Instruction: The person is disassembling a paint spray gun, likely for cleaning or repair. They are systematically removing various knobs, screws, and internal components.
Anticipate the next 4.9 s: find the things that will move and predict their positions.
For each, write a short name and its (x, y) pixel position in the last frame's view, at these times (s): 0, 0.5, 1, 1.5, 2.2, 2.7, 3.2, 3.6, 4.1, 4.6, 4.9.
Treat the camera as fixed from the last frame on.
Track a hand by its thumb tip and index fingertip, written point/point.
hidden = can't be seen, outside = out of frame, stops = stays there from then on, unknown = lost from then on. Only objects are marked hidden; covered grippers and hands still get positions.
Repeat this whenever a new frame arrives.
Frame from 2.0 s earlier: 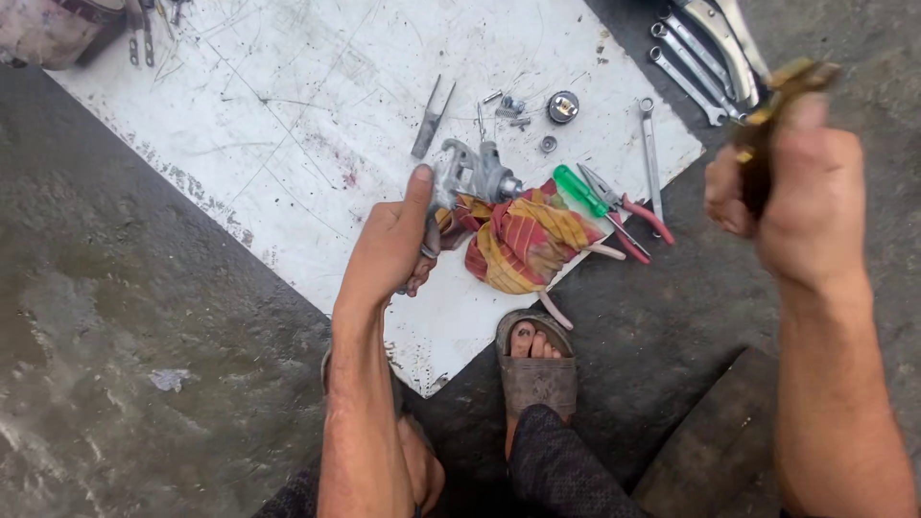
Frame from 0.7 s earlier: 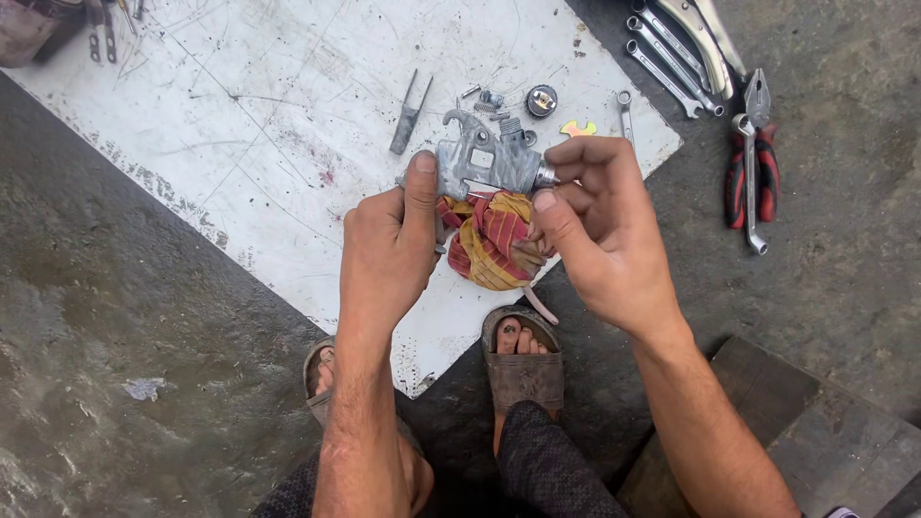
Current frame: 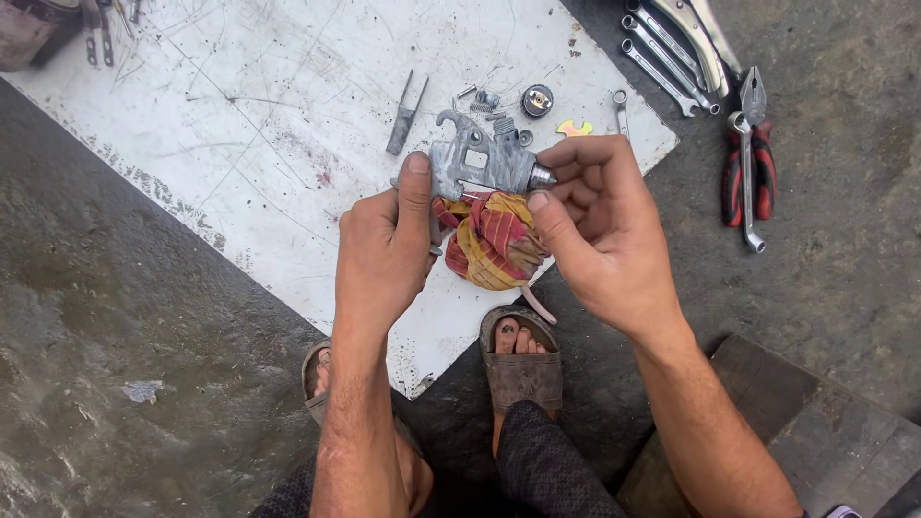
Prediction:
gray metal spray gun body: (463, 165) (462, 165) (461, 165) (459, 165) (450, 161) (464, 174) (486, 169) (496, 180) stops
silver fluid nozzle: (541, 176) (542, 174) (540, 174) (536, 175) (548, 174) (558, 193) (573, 203) (585, 211) stops
left hand: (410, 154)/(438, 247) (418, 160)/(430, 254) (419, 160)/(432, 254) (413, 160)/(434, 253) (396, 154)/(428, 243) (423, 161)/(450, 262) (444, 165)/(424, 257) (445, 170)/(445, 276) (442, 165)/(465, 264) stops
right hand: (542, 196)/(552, 160) (537, 200)/(560, 161) (540, 187)/(545, 170) (544, 176)/(539, 195) (552, 195)/(551, 164) (567, 223)/(555, 179) (540, 193)/(569, 197) (550, 220)/(574, 188) (523, 226)/(562, 204) stops

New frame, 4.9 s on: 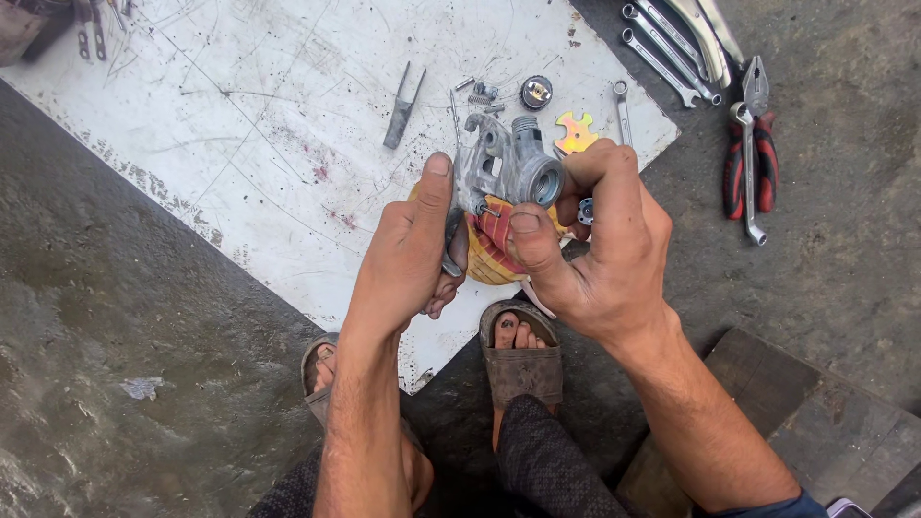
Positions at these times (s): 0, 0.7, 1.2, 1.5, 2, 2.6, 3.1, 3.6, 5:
gray metal spray gun body: (491, 173) (486, 187) (509, 189) (498, 199) (506, 195) (503, 195) (511, 201) (509, 201) (495, 191)
left hand: (438, 158)/(458, 263) (454, 182)/(454, 266) (491, 183)/(466, 206) (504, 187)/(492, 209) (524, 181)/(507, 204) (526, 174)/(505, 192) (529, 184)/(514, 205) (524, 185)/(511, 206) (487, 173)/(490, 187)
right hand: (524, 213)/(565, 196) (532, 186)/(538, 215) (580, 161)/(571, 221) (548, 166)/(556, 223) (570, 142)/(569, 228) (582, 138)/(569, 226) (593, 156)/(572, 229) (591, 158)/(570, 222) (582, 192)/(570, 172)

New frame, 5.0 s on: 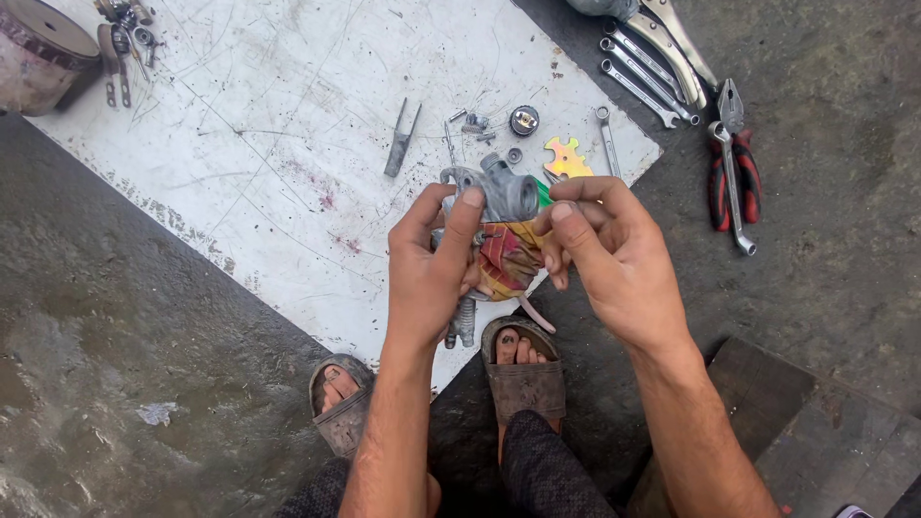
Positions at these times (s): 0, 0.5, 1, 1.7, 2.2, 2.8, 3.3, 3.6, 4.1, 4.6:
gray metal spray gun body: (482, 213) (483, 219) (474, 224) (478, 228) (467, 218) (466, 227) (469, 222) (465, 222) (474, 223) (478, 228)
silver fluid nozzle: hidden (572, 211) (540, 221) (541, 219) (556, 207) (566, 211) (564, 215) (567, 217) (557, 215) (539, 219)
left hand: (474, 196)/(478, 210) (477, 199)/(494, 219) (474, 202)/(473, 227) (483, 203)/(479, 231) (465, 199)/(470, 223) (454, 205)/(475, 231) (463, 201)/(480, 223) (454, 195)/(487, 229) (470, 200)/(487, 224) (483, 207)/(486, 232)
right hand: (562, 210)/(552, 193) (575, 226)/(556, 196) (549, 232)/(545, 210) (552, 238)/(543, 212) (560, 228)/(570, 195) (579, 231)/(575, 196) (579, 234)/(570, 200) (579, 236)/(571, 202) (567, 233)/(565, 201) (546, 237)/(544, 208)

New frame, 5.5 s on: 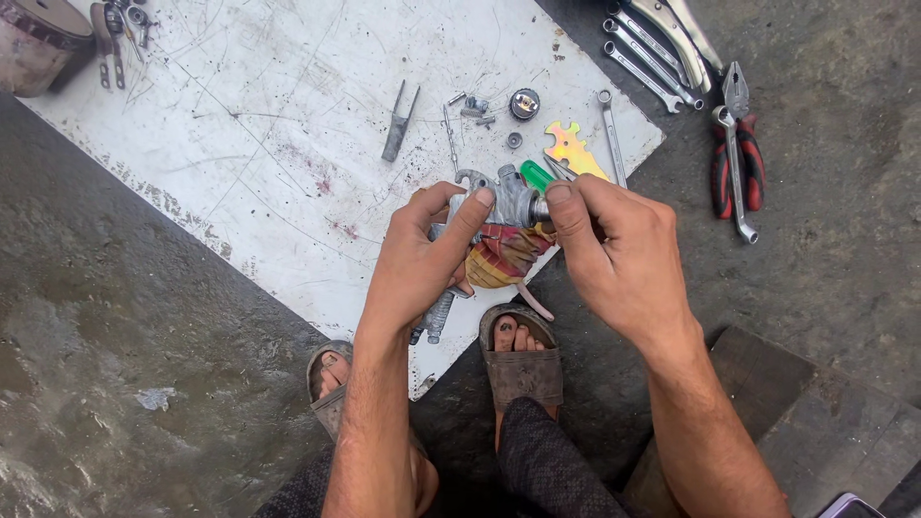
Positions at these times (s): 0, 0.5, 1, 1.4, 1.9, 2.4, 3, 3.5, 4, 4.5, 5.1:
gray metal spray gun body: (478, 219) (475, 217) (474, 219) (456, 225) (462, 220) stops
silver fluid nozzle: (540, 209) (532, 205) (541, 207) (517, 205) stops
ball bearing on a metal stub: hidden hidden hidden hidden hidden outside (531, 164) (557, 235) (559, 238) (570, 241) (576, 242)
black rubber seal ring: hidden hidden hidden hidden hidden hidden (524, 155) (547, 236) (517, 224) (513, 214) (535, 216)
paint-stained cup with dark lid: (40, 45) (40, 45) (40, 45) (40, 45) outside (81, 36) stops
left hand: (487, 194)/(484, 220) (480, 192)/(472, 218) (473, 187)/(470, 211) (436, 201)/(429, 206) outside outside (513, 187)/(506, 149) (558, 260)/(560, 205) (531, 256)/(521, 192) (516, 247)/(523, 178) (538, 248)/(545, 182)
right hand: (556, 192)/(589, 241) (545, 208)/(555, 221) (511, 213)/(528, 186) (496, 215)/(507, 197) (515, 212)/(526, 199) (516, 204)/(524, 190) (542, 190)/(536, 190) (578, 246)/(548, 232) (579, 253)/(551, 236) (581, 254)/(561, 241) (582, 260)/(571, 237)

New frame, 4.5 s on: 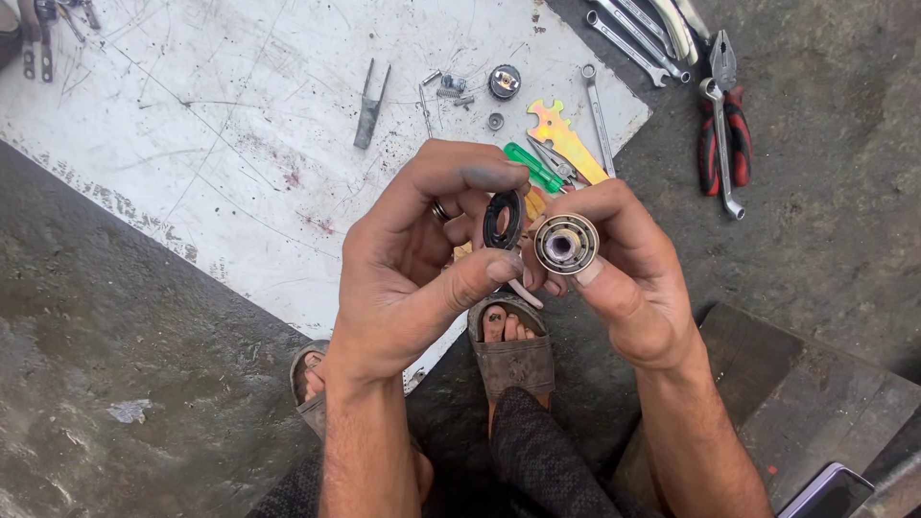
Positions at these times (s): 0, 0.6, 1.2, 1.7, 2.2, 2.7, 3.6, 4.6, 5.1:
gray metal spray gun body: (443, 208) (443, 208) (443, 208) (443, 208) (443, 208) (443, 208) (443, 208) (443, 208) (488, 254)
silver fluid nozzle: (502, 199) (502, 199) (502, 199) (502, 199) (502, 199) (502, 199) (502, 199) (502, 199) (595, 183)
ball bearing on a metal stub: (566, 245) (573, 240) (568, 212) (578, 225) (581, 233) (556, 231) outside (106, 13) (106, 13)
black rubber seal ring: hidden hidden hidden hidden (641, 257) (583, 251) hidden (101, 5) (101, 5)
left hand: (507, 261)/(512, 178) (532, 258)/(536, 181) (536, 257)/(534, 184) (541, 249)/(542, 183) (555, 259)/(557, 195) (556, 253)/(551, 193) (91, 21)/(53, 8) (322, 80)/(348, 83) (521, 174)/(534, 166)
right hand: (578, 261)/(554, 244) (580, 266)/(564, 238) (579, 249)/(566, 218) (579, 243)/(574, 242) (588, 230)/(566, 258) (572, 230)/(539, 245) (552, 209)/(539, 216) (490, 218)/(499, 186) (605, 205)/(574, 165)

